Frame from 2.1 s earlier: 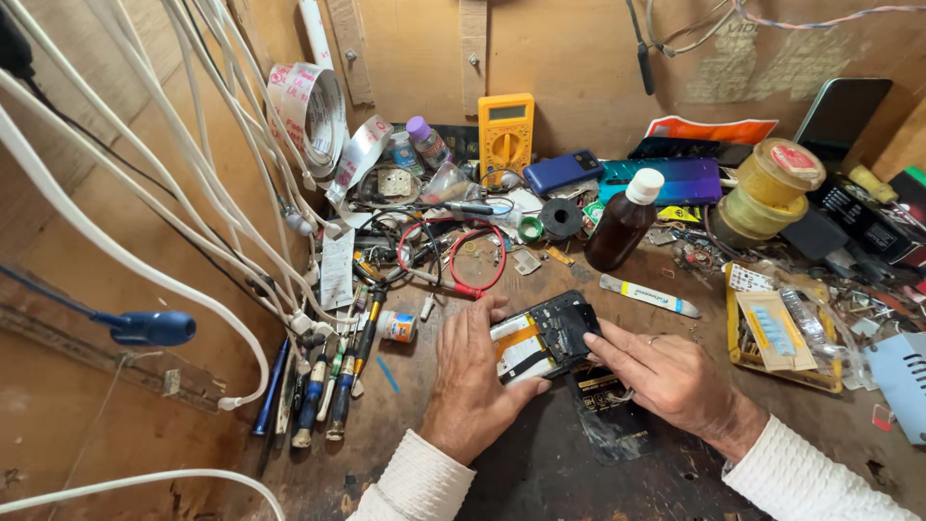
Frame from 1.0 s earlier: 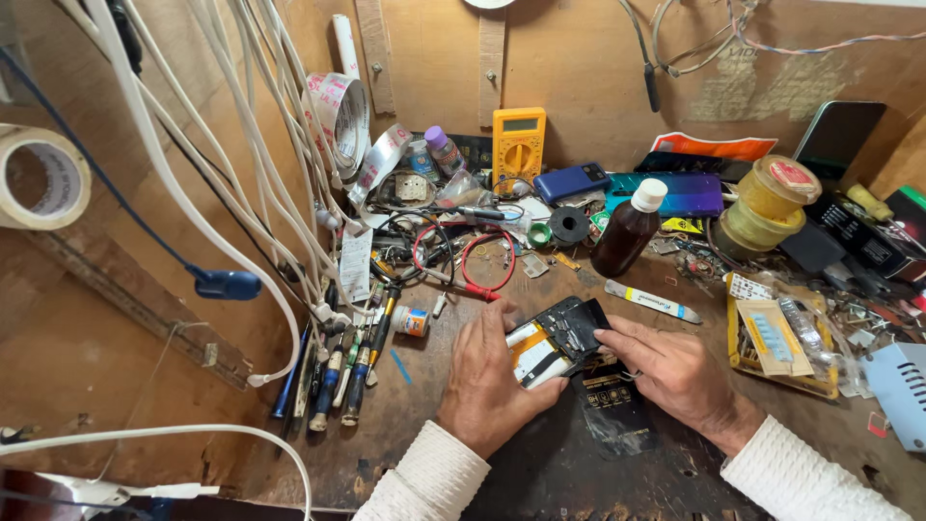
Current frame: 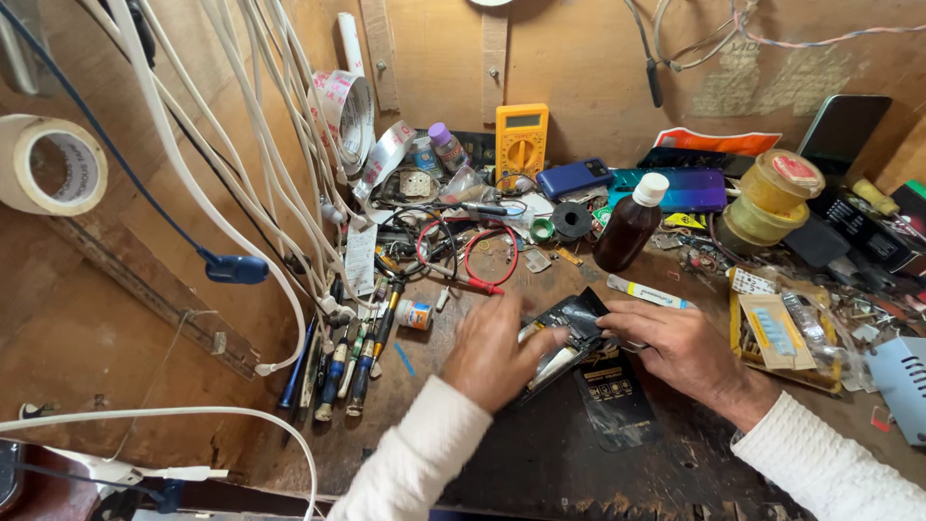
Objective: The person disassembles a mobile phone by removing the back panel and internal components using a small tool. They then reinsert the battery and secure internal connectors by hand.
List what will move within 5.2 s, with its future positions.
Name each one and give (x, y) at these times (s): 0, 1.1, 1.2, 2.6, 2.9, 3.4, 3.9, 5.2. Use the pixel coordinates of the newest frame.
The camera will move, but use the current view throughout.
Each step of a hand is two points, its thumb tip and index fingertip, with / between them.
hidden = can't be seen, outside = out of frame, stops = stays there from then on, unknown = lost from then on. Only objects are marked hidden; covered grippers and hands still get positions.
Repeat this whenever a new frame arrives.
opened black smartphone: (560, 344) (542, 363) (543, 365) (561, 361) stops
thin metal tweezers: (625, 342) hidden hidden (590, 332) (583, 340) (579, 338) (574, 339) (571, 335)
left hand: (563, 341)/(529, 312) (577, 337)/(588, 310) (577, 337)/(585, 308) (536, 289)/(537, 288) (535, 285)/(536, 291) (532, 285)/(536, 287) (530, 281)/(536, 286) (512, 265)/(533, 282)
right hand: (630, 342)/(607, 317) (638, 356)/(611, 329) (636, 355)/(611, 330) (598, 339)/(594, 325) (579, 343)/(579, 334) (572, 342)/(572, 334) stops

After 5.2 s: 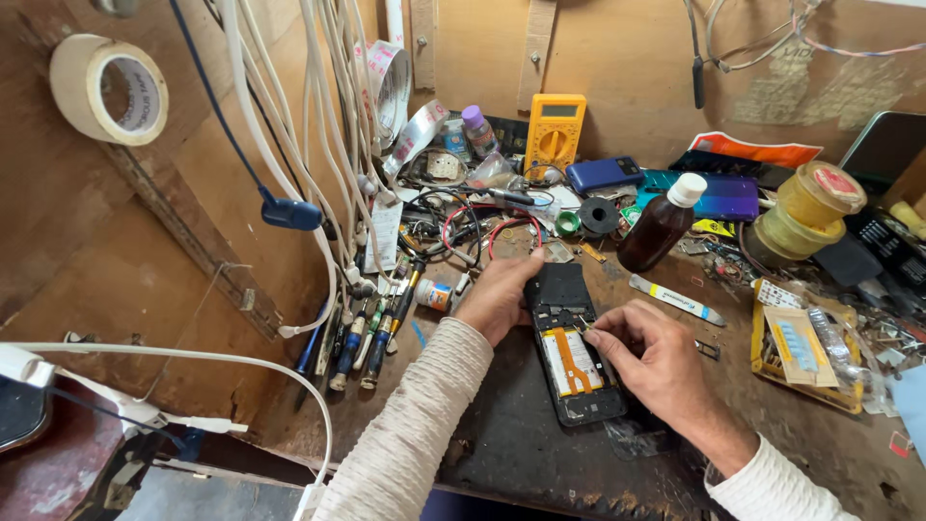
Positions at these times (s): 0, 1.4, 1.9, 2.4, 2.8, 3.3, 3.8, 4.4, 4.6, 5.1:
thin metal tweezers: (593, 329) (595, 335) (598, 332) (570, 337) (567, 336) (559, 338) (560, 336) (561, 335) (561, 337) (578, 341)
left hand: (537, 253)/(555, 273) (527, 243)/(579, 248) (526, 245)/(578, 249) (529, 247)/(581, 252) (529, 246)/(581, 253) (530, 248)/(585, 254) (529, 247)/(585, 255) (527, 247)/(585, 254) (519, 245)/(585, 255) (529, 268)/(560, 261)
right hand: (593, 335)/(598, 331) (592, 343)/(598, 332) (596, 340)/(603, 328) (564, 344)/(573, 337) (560, 343)/(570, 335) (562, 349)/(569, 336) (562, 346)/(570, 335) (568, 346)/(573, 333) (568, 349)/(574, 335) (578, 347)/(583, 341)

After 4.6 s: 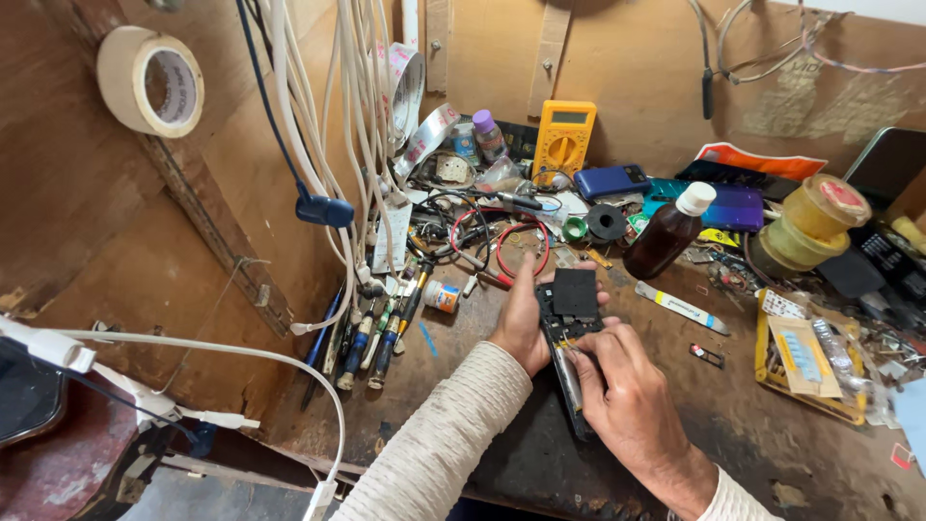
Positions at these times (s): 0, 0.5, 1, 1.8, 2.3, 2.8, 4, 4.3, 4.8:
thin metal tweezers: (572, 344) (588, 349) (587, 353) (584, 351) (581, 348) (578, 348) (550, 312) stops
left hand: (529, 253)/(594, 265) (539, 275)/(570, 269) (546, 332)/(553, 283) (553, 344)/(556, 286) (552, 341)/(554, 285) (551, 338)/(553, 288) (546, 316)/(532, 272) stops
right hand: (578, 356)/(585, 343) (589, 355)/(593, 349) (584, 360)/(589, 351) (583, 357)/(589, 349) (583, 355)/(588, 349) (582, 355)/(585, 350) (547, 318)/(558, 315) stops

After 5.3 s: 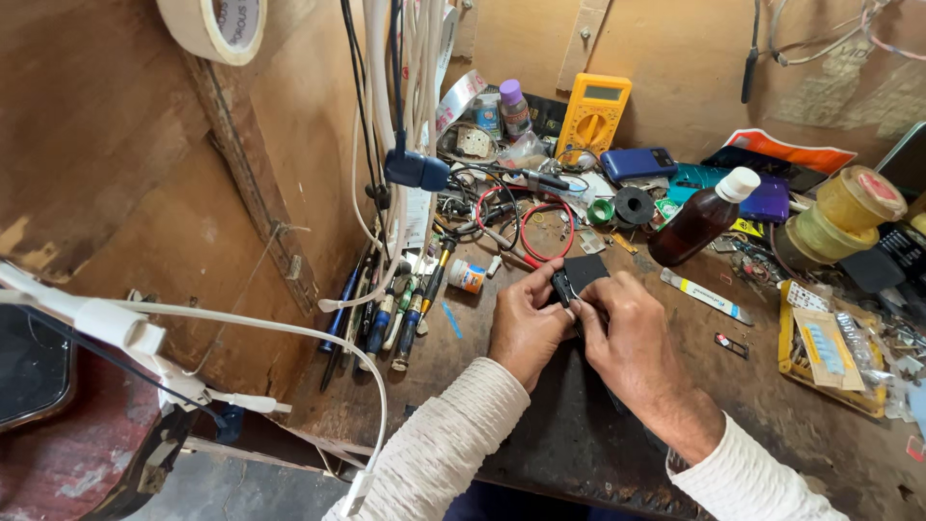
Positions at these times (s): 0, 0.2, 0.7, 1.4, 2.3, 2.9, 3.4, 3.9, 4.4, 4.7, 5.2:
opened black smartphone: (580, 321) (577, 317) (574, 317) (578, 317) (577, 318) (578, 317) (610, 344) (622, 351) (620, 345) (623, 342) (628, 340)
thin metal tweezers: (577, 300) (576, 300) (574, 304) (580, 301) (579, 305) (580, 304) (640, 272) (636, 256) (678, 342) (677, 354) (692, 315)
left hand: (576, 306)/(563, 257) (575, 307)/(563, 257) (578, 309)/(563, 258) (578, 307)/(566, 259) (578, 312)/(567, 263) (579, 314)/(567, 263) (579, 316)/(575, 269) (584, 319)/(578, 271) (584, 313)/(579, 270) (588, 311)/(583, 266) (591, 308)/(586, 259)
right hand: (579, 305)/(585, 302) (578, 307)/(584, 301) (582, 315)/(583, 300) (582, 308)/(589, 302) (586, 320)/(592, 303) (586, 320)/(590, 303) (626, 278)/(635, 270) (610, 271)/(612, 262) (645, 353)/(651, 336) (638, 376)/(645, 346) (668, 316)/(657, 319)

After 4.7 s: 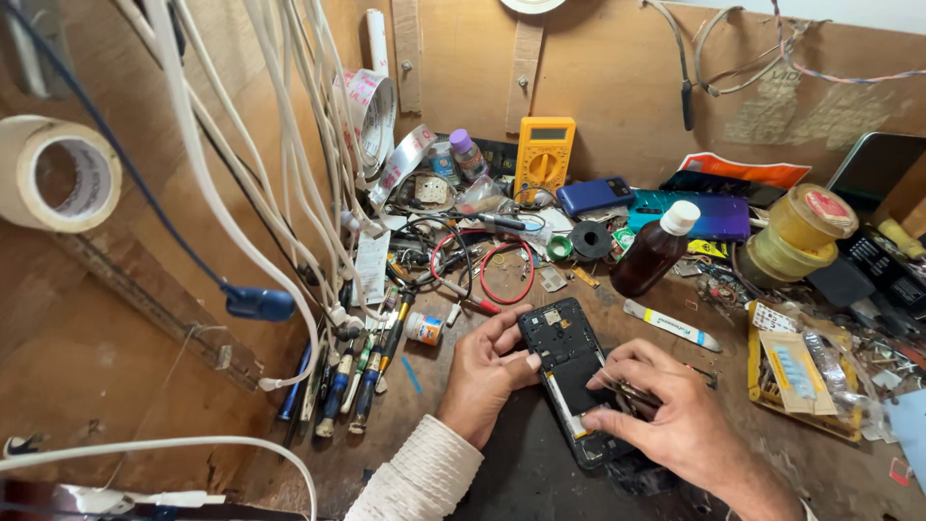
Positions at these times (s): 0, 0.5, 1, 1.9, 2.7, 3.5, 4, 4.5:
thin metal tweezers: (629, 392) (647, 348) (637, 353) (642, 363) (634, 364) (643, 369) (661, 388) (665, 394)
right hand: (593, 419)/(598, 386) (622, 351)/(615, 353) (617, 355)/(607, 362) (628, 360)/(605, 372) (619, 365)/(606, 380) (628, 365)/(608, 381) (635, 371)/(618, 389) (630, 375)/(610, 386)

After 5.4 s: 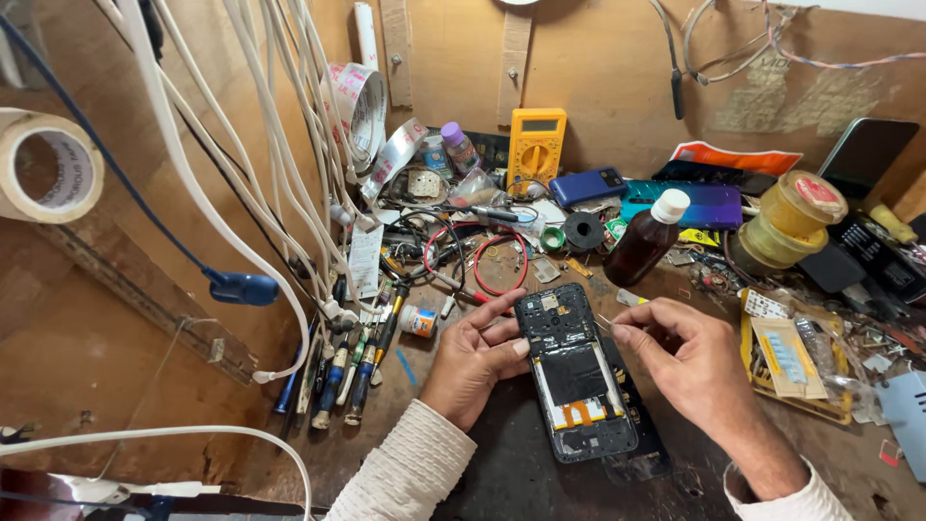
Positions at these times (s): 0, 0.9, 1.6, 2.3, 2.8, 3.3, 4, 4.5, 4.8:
opened black smartphone: (574, 372) (573, 385) (571, 397) (568, 399) (564, 404) (563, 396) stops
thin metal tweezers: (625, 329) (617, 349) (636, 369) (637, 367) (633, 375) (630, 369) stops
left hand: (524, 344)/(522, 292) (532, 352)/(535, 302) (534, 361)/(549, 317) (538, 359)/(558, 314) (539, 361)/(563, 312) (540, 353)/(562, 307) stops
right hand: (620, 333)/(620, 322) (620, 351)/(619, 340) (632, 369)/(639, 363) (634, 371)/(640, 364) (633, 375)/(642, 368) (631, 372)/(638, 366) stops

